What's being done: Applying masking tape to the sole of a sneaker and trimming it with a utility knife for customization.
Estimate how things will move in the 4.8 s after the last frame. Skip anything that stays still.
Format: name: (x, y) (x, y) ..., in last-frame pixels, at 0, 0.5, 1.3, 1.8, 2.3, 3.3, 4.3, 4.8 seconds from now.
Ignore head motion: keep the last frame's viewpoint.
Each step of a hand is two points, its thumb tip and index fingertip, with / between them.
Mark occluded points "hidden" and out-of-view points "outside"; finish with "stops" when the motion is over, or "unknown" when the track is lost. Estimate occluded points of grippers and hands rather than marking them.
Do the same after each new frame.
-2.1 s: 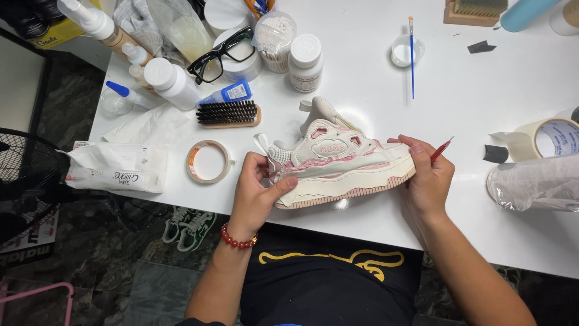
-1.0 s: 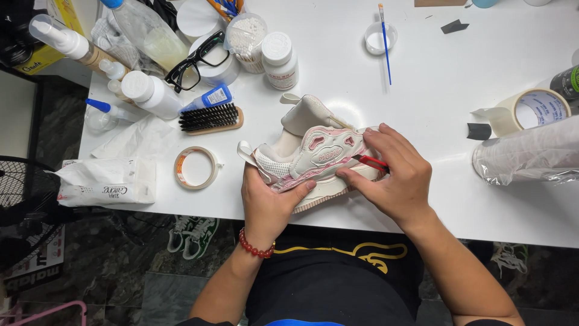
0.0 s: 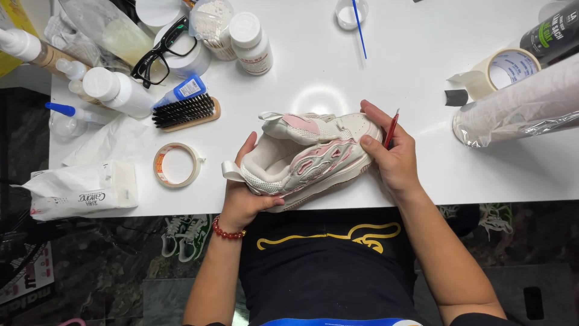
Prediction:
white and pink sneaker: (309, 156) (304, 145) (324, 167) (294, 168) (284, 138) (288, 133) (312, 147) (336, 139)
red utility knife: (391, 132) (400, 105) (399, 81) (389, 83) (367, 95) (368, 93) (388, 74) hidden
left hand: (284, 204)/(254, 136) (284, 200)/(257, 141) (309, 229)/(276, 216) (283, 233)/(250, 195) (244, 190)/(239, 154) (255, 174)/(252, 146) (298, 224)/(248, 156) (313, 209)/(280, 142)
right hand: (362, 136)/(363, 110) (373, 100)/(368, 80) (374, 82)/(343, 78) (375, 82)/(336, 80) (344, 100)/(335, 81) (343, 91)/(339, 81) (357, 88)/(350, 71) (367, 78)/(333, 79)

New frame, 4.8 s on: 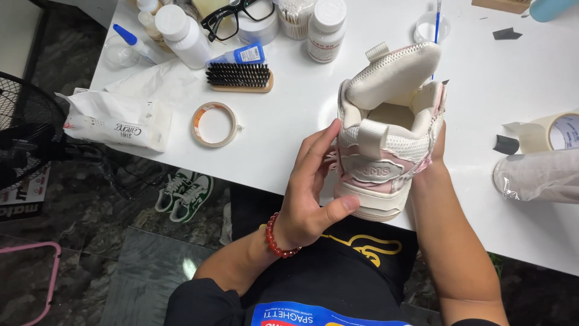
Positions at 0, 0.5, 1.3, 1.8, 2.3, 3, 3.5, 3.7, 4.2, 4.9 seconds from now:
white and pink sneaker: (385, 140) (384, 139) (351, 136) (378, 166) (365, 199) (359, 219) (347, 233) (337, 228) (337, 223) (351, 224)
red utility knife: hidden hidden (444, 124) (470, 155) (455, 168) (450, 184) (449, 173) (460, 153) (417, 140) (423, 144)
left hand: (354, 202)/(335, 127) (349, 197)/(338, 121) (306, 171)/(272, 120) (299, 213)/(284, 141) (281, 208)/(337, 181) (272, 212)/(327, 186) (319, 191)/(354, 187) (308, 190)/(338, 183) (310, 189)/(334, 191) (335, 206)/(339, 178)
right hand: (428, 90)/(390, 82) (430, 92)/(377, 90) (416, 124)/(419, 109) (430, 154)/(433, 122) (425, 177)/(404, 143) (421, 192)/(396, 161) (410, 162)/(399, 148) (435, 155)/(427, 153) (416, 150)/(424, 140) (387, 191)/(374, 170)

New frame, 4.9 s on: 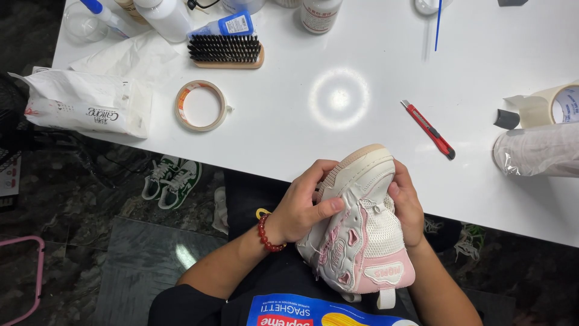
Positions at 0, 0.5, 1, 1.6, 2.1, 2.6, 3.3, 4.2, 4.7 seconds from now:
white and pink sneaker: (360, 225) (354, 202) (346, 204) (349, 216) stops
narrow masking tape roll with orange core: (200, 105) (200, 105) (240, 101) (346, 104) (353, 140) (351, 165) (302, 181) (313, 177) (424, 234)
left hand: (341, 202)/(343, 170) (305, 161)/(302, 126) (251, 124)/(247, 115) (338, 120)/(342, 102) (358, 171)/(368, 150) (364, 185)/(367, 147) (280, 171)/(303, 155) (314, 184)/(326, 166) (341, 241)/(343, 192)
right hand: (393, 184)/(379, 161) (381, 162)/(385, 139) (370, 167)/(377, 142) (392, 162)/(366, 142) (373, 161)/(376, 156) (388, 168)/(391, 175) (405, 188)/(408, 194) (423, 169)/(421, 168) (566, 255)/(575, 244)

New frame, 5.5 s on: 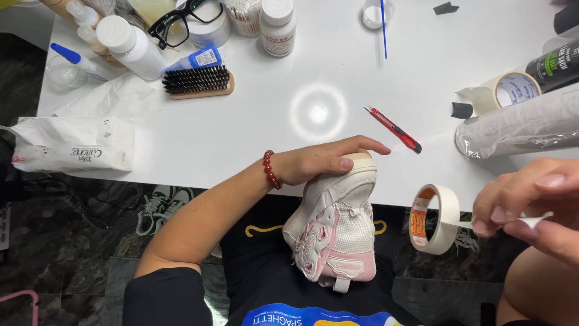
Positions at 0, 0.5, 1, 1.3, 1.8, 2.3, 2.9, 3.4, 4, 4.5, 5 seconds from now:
white and pink sneaker: (335, 222) (296, 231) (300, 234) (301, 241) (304, 242) (298, 223) (298, 223) (298, 223) (304, 214) (316, 216) (314, 224)
narrow masking tape roll with orange core: (433, 218) (366, 201) (370, 205) (366, 196) (370, 183) (381, 185) (330, 191) (351, 198) (364, 194) (378, 198) (377, 200)
left hand: (349, 169)/(387, 150) (357, 175)/(357, 177) (348, 187)/(351, 182) (355, 204)/(343, 191) (341, 190)/(338, 188) (307, 202)/(301, 202) (250, 201)/(250, 208) (264, 202)/(268, 209) (284, 205)/(280, 208) (307, 205)/(304, 209) (310, 203)/(306, 206)
right hand: (522, 219)/(524, 198) (398, 203)/(387, 163) (377, 196)/(360, 156) (366, 191)/(349, 146) (361, 208)/(359, 149) (383, 208)/(373, 183) (308, 205)/(306, 180) (344, 217)/(330, 185) (358, 205)/(350, 179) (370, 207)/(348, 174) (391, 210)/(364, 192)

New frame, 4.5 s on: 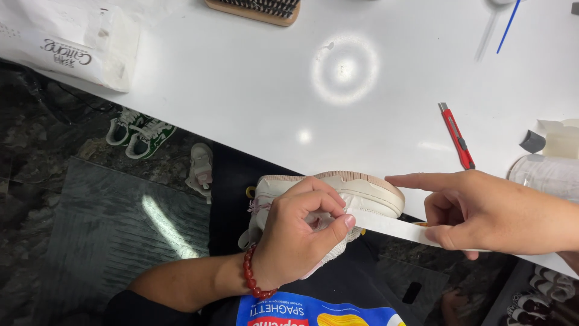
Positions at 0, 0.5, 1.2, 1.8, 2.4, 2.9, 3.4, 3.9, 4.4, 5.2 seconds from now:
white and pink sneaker: (330, 210) (329, 221) (329, 223) (328, 224) (327, 224) (328, 226) (339, 220) (337, 221) (336, 221) (330, 218)
narrow masking tape roll with orange core: (425, 228) (416, 225) (435, 232) (433, 224) (431, 227) (434, 233) (440, 251) (441, 259) (439, 260) (440, 265)
left hand: (350, 222)/(343, 223) (351, 217)/(343, 217) (352, 207)/(339, 207) (356, 203)/(342, 210) (356, 207)/(339, 213) (358, 212)/(341, 217) (373, 233)/(355, 235) (378, 238)/(359, 243) (378, 237)/(359, 243) (379, 252)/(362, 212)
right hand: (416, 239)/(391, 184) (433, 244)/(401, 207) (402, 234)/(413, 232) (395, 222)/(414, 223) (396, 226)/(416, 230) (400, 235)/(415, 239) (421, 255)/(433, 259) (427, 259)/(441, 269) (426, 260)/(440, 270) (433, 277)/(447, 283)

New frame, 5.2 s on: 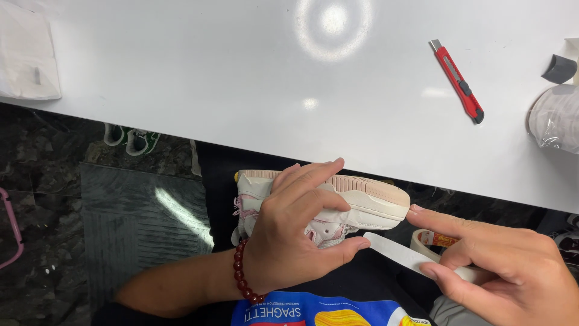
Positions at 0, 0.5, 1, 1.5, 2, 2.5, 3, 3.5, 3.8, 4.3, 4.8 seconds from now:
white and pink sneaker: (324, 204) (323, 201) (312, 191) (311, 202) (309, 207) (303, 219) (312, 249) (349, 277) (355, 270) (352, 266) (350, 265)
narrow masking tape roll with orange core: (443, 253) (441, 249) (416, 235) (418, 238) (413, 237) (409, 246) (465, 250) (472, 275) (466, 277) (458, 278) (463, 278)
left hand: (364, 250)/(342, 207) (355, 241)/(350, 211) (337, 223)/(348, 209) (330, 199)/(337, 173) (339, 210)/(345, 178) (328, 210)/(342, 182) (389, 202)/(412, 180) (391, 254)/(409, 248) (397, 302)/(427, 269) (401, 302)/(419, 260) (379, 286)/(387, 274)
right hand: (435, 266)/(452, 272) (431, 267)/(448, 271) (407, 250)/(421, 253) (409, 251)/(424, 255) (406, 250)/(421, 257) (409, 259)/(426, 269) (460, 271)/(484, 274) (458, 303)/(488, 301) (452, 303)/(480, 300) (446, 305)/(480, 301) (447, 304)/(480, 305)

